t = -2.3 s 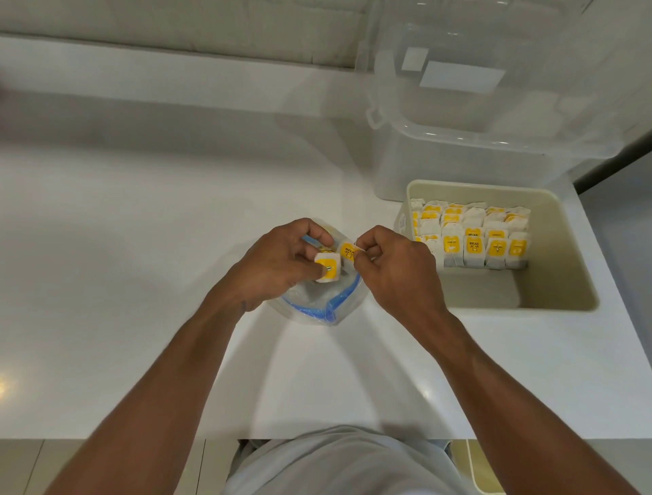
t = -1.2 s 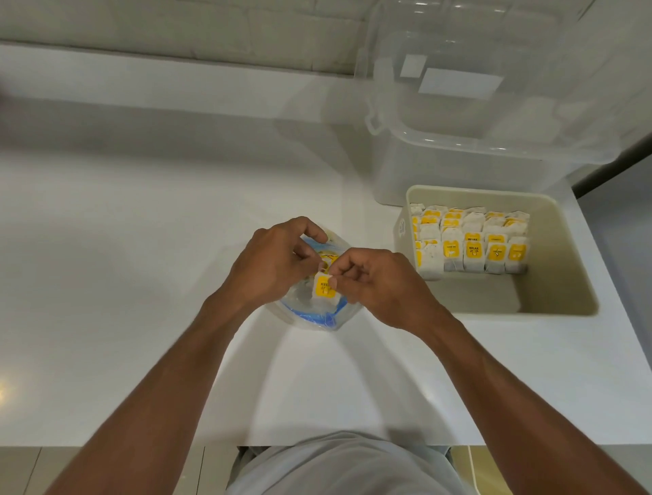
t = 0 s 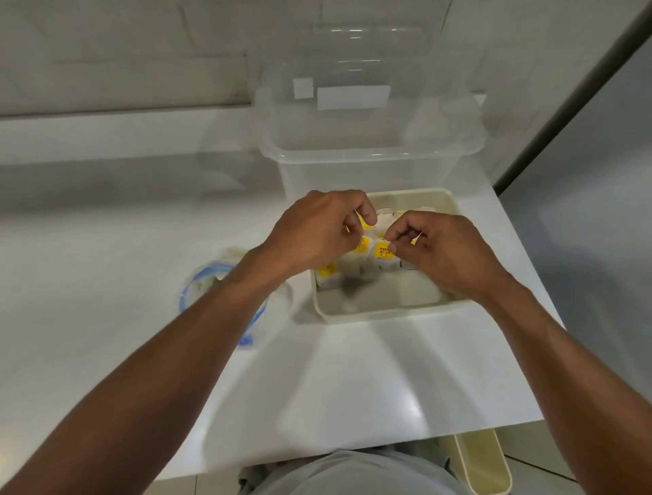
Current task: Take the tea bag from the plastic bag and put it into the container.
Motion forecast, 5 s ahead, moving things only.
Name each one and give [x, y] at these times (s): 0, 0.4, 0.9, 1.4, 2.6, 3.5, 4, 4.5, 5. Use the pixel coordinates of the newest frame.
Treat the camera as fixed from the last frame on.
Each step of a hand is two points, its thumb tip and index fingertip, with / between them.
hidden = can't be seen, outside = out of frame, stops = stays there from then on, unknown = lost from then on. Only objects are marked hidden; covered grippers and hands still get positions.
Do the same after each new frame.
tea bag with yellow tag: [358, 251] [373, 271] [370, 264] [370, 265] [369, 265] [363, 261] stops
tea bag with yellow tag: [385, 255] [409, 271] [406, 255] [407, 255] [401, 253] hidden hidden [273, 256] [273, 256]
left hand: [354, 237]/[373, 223] [367, 258]/[381, 253] [360, 243]/[371, 240] [365, 239]/[372, 235] [369, 264]/[360, 245] [371, 252]/[362, 237] [290, 268]/[281, 249] [219, 295]/[224, 275] [234, 263]/[235, 252]
right hand: [392, 244]/[390, 242] [405, 265]/[400, 265] [398, 243]/[388, 247] [397, 241]/[389, 242] [388, 267]/[395, 249] [372, 263]/[386, 253] [295, 272]/[310, 265] [232, 304]/[230, 287] [252, 263]/[251, 243]

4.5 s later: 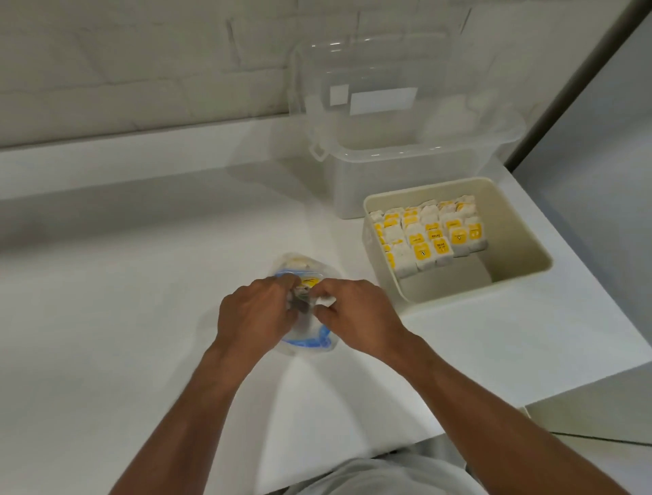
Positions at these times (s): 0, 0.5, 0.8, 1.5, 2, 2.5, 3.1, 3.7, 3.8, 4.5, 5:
tea bag with yellow tag: hidden hidden [307, 260] [318, 271] [333, 262] [331, 268] [326, 267] [315, 244] [312, 242] [384, 214] [507, 235]
tea bag with yellow tag: hidden hidden hidden [308, 258] [308, 258] [306, 262] [305, 256] [304, 232] [302, 220] [362, 203] [478, 230]
left hand: [297, 298]/[295, 279] [302, 267]/[297, 257] [300, 265]/[294, 255] [302, 278]/[308, 268] [298, 261]/[296, 255] [292, 259]/[294, 260] [303, 250]/[304, 242] [302, 224]/[309, 219] [302, 216]/[308, 209] [364, 193]/[370, 191] [465, 227]/[467, 218]
right hand: [316, 305]/[308, 289] [319, 265]/[312, 246] [318, 254]/[320, 253] [324, 273]/[324, 267] [337, 259]/[331, 253] [328, 267]/[327, 263] [323, 264]/[320, 258] [318, 242]/[314, 233] [319, 237]/[313, 226] [392, 209]/[387, 199] [512, 226]/[503, 222]

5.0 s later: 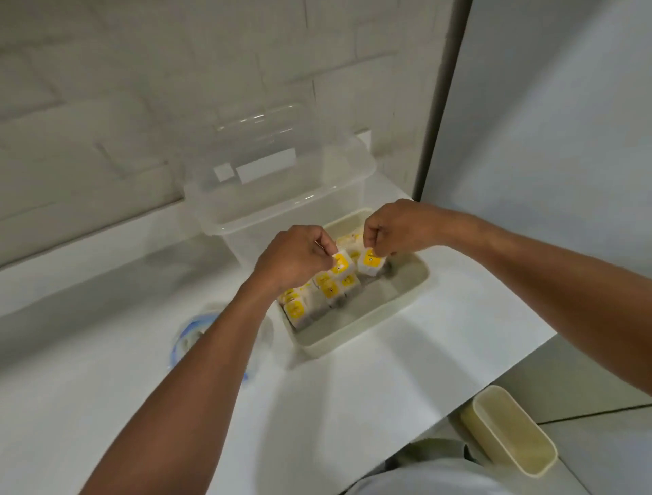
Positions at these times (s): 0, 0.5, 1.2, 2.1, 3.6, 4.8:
tea bag with yellow tag: [372, 262] [394, 274] [382, 265] hidden [379, 263] [379, 263]
tea bag with yellow tag: [341, 265] [375, 283] [363, 270] stops
left hand: [335, 264]/[334, 257] [370, 277]/[370, 274] [352, 254]/[353, 252] [365, 276]/[344, 262] [225, 358]/[213, 338] [222, 356]/[219, 359]
right hand: [377, 252]/[370, 250] [394, 251]/[394, 258] [376, 234]/[377, 245] [379, 264]/[378, 264] [229, 351]/[216, 336] [218, 347]/[225, 344]

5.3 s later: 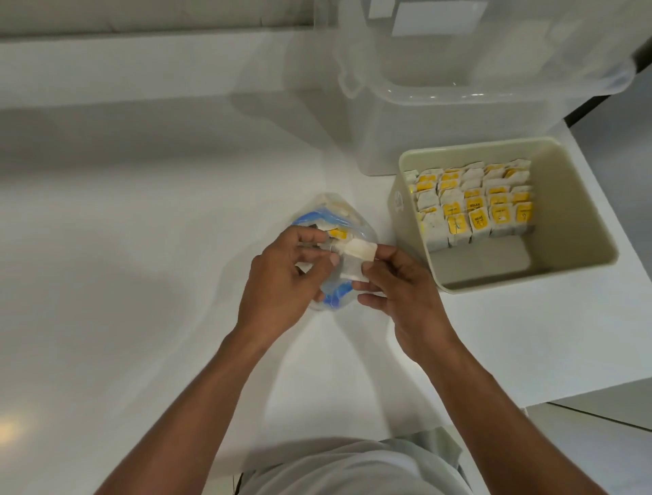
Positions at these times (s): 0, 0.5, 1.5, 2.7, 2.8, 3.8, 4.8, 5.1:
plain white tea bag: [357, 259] [363, 268] [363, 222] [357, 224] [354, 226] [375, 213] [521, 191] [505, 212]
tea bag with yellow tag: hidden hidden hidden [324, 221] [319, 221] [344, 227] [481, 199] [476, 226]
left hand: [336, 257]/[328, 240] [326, 232]/[329, 229] [338, 208]/[340, 202] [323, 200]/[321, 209] [323, 196]/[325, 206] [341, 201]/[346, 201] [471, 192]/[478, 183] [468, 213]/[474, 208]
right hand: [367, 264]/[360, 253] [367, 264]/[367, 257] [369, 213]/[362, 211] [359, 204]/[359, 201] [360, 203]/[361, 202] [391, 213]/[364, 205] [517, 185]/[514, 178] [508, 206]/[498, 202]

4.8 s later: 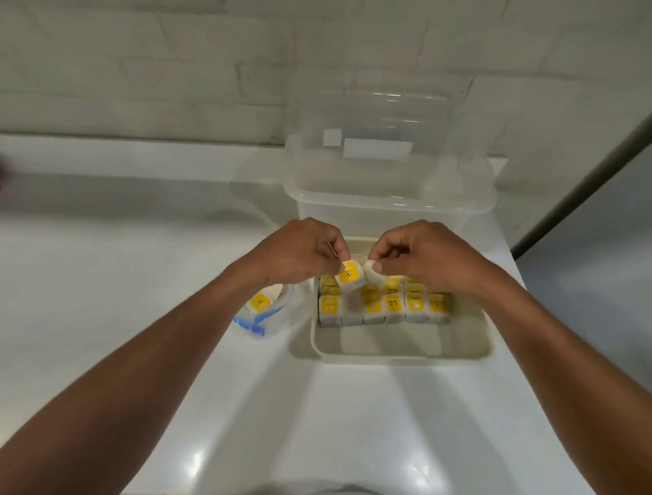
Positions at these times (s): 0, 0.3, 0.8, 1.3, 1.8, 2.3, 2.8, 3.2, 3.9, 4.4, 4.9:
plain white tea bag: [375, 274] [381, 292] [355, 312] [352, 314] [352, 313] [353, 336] [339, 337] [341, 338] [356, 312] [347, 312] [350, 308]
tea bag with yellow tag: [349, 276] [356, 300] [333, 312] [331, 314] [330, 312] [333, 312] [330, 313] stops
left hand: [341, 269]/[347, 263] [350, 288]/[354, 284] [332, 298]/[337, 301] [331, 278]/[330, 283] [333, 277]/[334, 271] [340, 310]/[330, 284] [328, 293]/[325, 282] [327, 286]/[328, 273] [352, 302]/[343, 290] [347, 287]/[341, 283] [351, 272]/[339, 272]
right hand: [376, 269]/[372, 263] [386, 288]/[377, 283] [365, 313]/[361, 308] [355, 305]/[350, 299] [366, 298]/[365, 294] [373, 340]/[362, 317] [350, 337]/[350, 323] [353, 343]/[334, 335] [362, 311]/[357, 309] [353, 314]/[356, 305] [349, 306]/[358, 291]

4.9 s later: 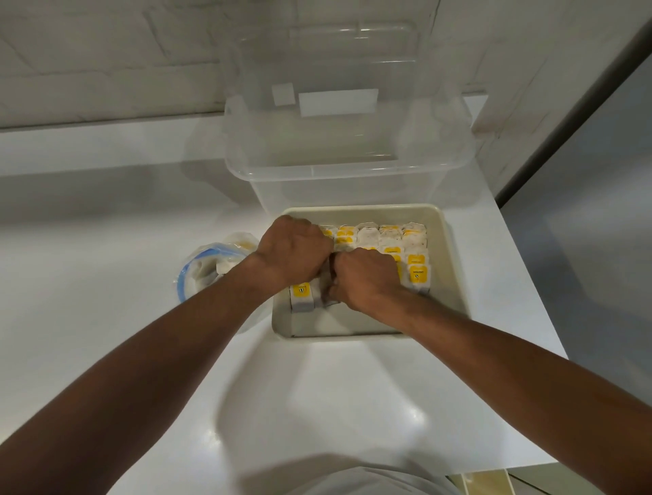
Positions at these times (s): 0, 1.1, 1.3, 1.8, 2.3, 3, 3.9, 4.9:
tea bag with yellow tag: hidden [232, 294] [227, 294] [205, 273] [200, 255] [209, 258] [329, 286] [348, 292]
tea bag with yellow tag: hidden hidden hidden [222, 269] [221, 271] [229, 271] [362, 290] [374, 298]
left hand: [323, 251]/[311, 251] [229, 284]/[229, 270] [228, 285]/[230, 276] [210, 272]/[202, 267] [206, 244]/[199, 250] [210, 253]/[215, 255] [323, 278]/[330, 275] [343, 277]/[350, 272]
right hand: [325, 287]/[335, 269] [233, 283]/[233, 275] [233, 265]/[242, 258] [231, 261]/[231, 253] [224, 271]/[220, 253] [230, 265]/[229, 253] [373, 279]/[364, 273] [380, 282]/[373, 281]

